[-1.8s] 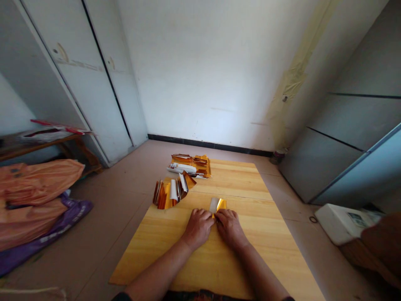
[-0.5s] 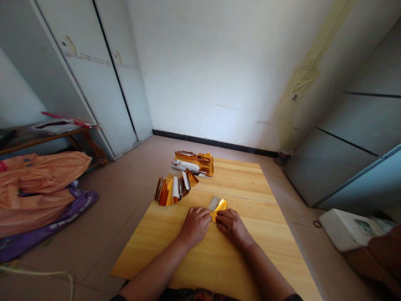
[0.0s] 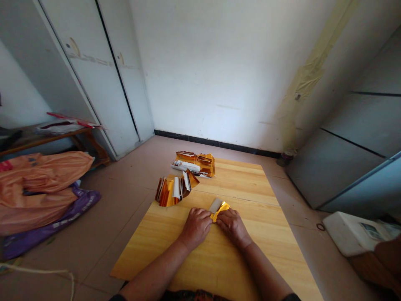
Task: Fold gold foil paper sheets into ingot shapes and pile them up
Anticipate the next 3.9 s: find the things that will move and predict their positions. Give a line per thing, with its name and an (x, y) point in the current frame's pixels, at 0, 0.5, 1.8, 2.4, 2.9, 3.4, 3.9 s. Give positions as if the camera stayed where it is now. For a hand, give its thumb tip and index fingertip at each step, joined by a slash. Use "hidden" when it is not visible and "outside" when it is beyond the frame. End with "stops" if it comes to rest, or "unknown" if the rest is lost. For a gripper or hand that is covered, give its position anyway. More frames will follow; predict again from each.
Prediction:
left hand: (211, 223)/(213, 224) (209, 224)/(214, 224) (208, 225)/(213, 224) (203, 229)/(212, 226) (212, 224)/(213, 225) (215, 224)/(215, 223) (213, 221)/(214, 224)
right hand: (217, 220)/(216, 221) (218, 215)/(218, 221) (218, 221)/(213, 217) (217, 222)/(212, 219) (220, 232)/(214, 223) (217, 222)/(211, 218) (220, 221)/(219, 222)

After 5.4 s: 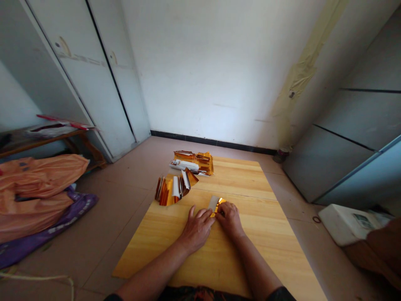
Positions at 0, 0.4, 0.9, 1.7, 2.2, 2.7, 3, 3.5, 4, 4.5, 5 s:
left hand: (210, 225)/(217, 220) (210, 226)/(216, 221) (204, 226)/(213, 221) (204, 226)/(214, 221) (205, 227)/(214, 217) (210, 232)/(216, 220) (211, 233)/(216, 220) (208, 228)/(214, 219) (208, 230)/(215, 218) stops

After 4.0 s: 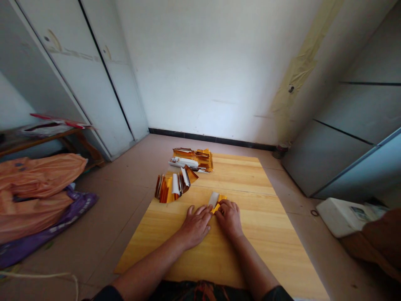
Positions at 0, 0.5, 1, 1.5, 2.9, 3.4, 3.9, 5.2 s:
left hand: (209, 226)/(215, 214) (208, 227)/(215, 215) (209, 228)/(216, 215) (209, 228)/(216, 214) (211, 228)/(217, 213) (212, 228)/(217, 213) (212, 228)/(217, 214) (209, 207)/(210, 209)

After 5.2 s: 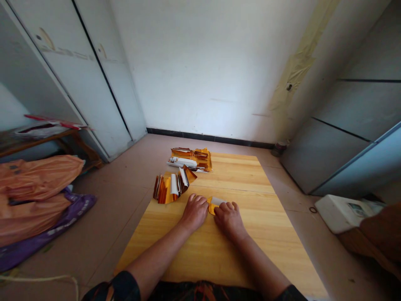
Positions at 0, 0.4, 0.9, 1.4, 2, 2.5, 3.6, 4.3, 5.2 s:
left hand: (208, 207)/(209, 209) (209, 215)/(211, 211) (211, 213)/(211, 211) (209, 211)/(211, 212) (210, 222)/(215, 213) (211, 227)/(215, 214) stops
right hand: (216, 214)/(216, 213) (218, 215)/(218, 218) (219, 210)/(219, 215) (224, 213)/(222, 214) (224, 210)/(223, 211) (223, 207)/(221, 208) (223, 213)/(222, 214) (222, 219)/(220, 215) (218, 206)/(217, 206)

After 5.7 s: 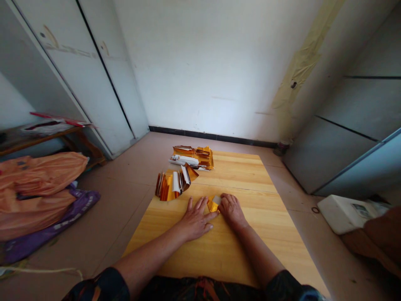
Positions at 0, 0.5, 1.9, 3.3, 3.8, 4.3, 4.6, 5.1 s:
left hand: (212, 227)/(218, 212) (212, 227)/(218, 213) (207, 212)/(210, 211) stops
right hand: (221, 203)/(219, 203) (226, 204)/(223, 199) (211, 214)/(209, 215) (210, 216)/(209, 217) (212, 214)/(208, 215) (213, 209)/(212, 212) stops

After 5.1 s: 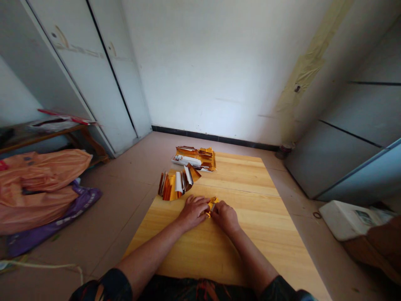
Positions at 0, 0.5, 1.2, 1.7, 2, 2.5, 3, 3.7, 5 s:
right hand: (213, 210)/(214, 213) (218, 211)/(216, 212) (218, 205)/(215, 203) (218, 206)/(215, 207) (218, 205)/(217, 208) (219, 204)/(219, 206) (219, 204)/(218, 207) (217, 210)/(216, 210) (224, 208)/(218, 208)

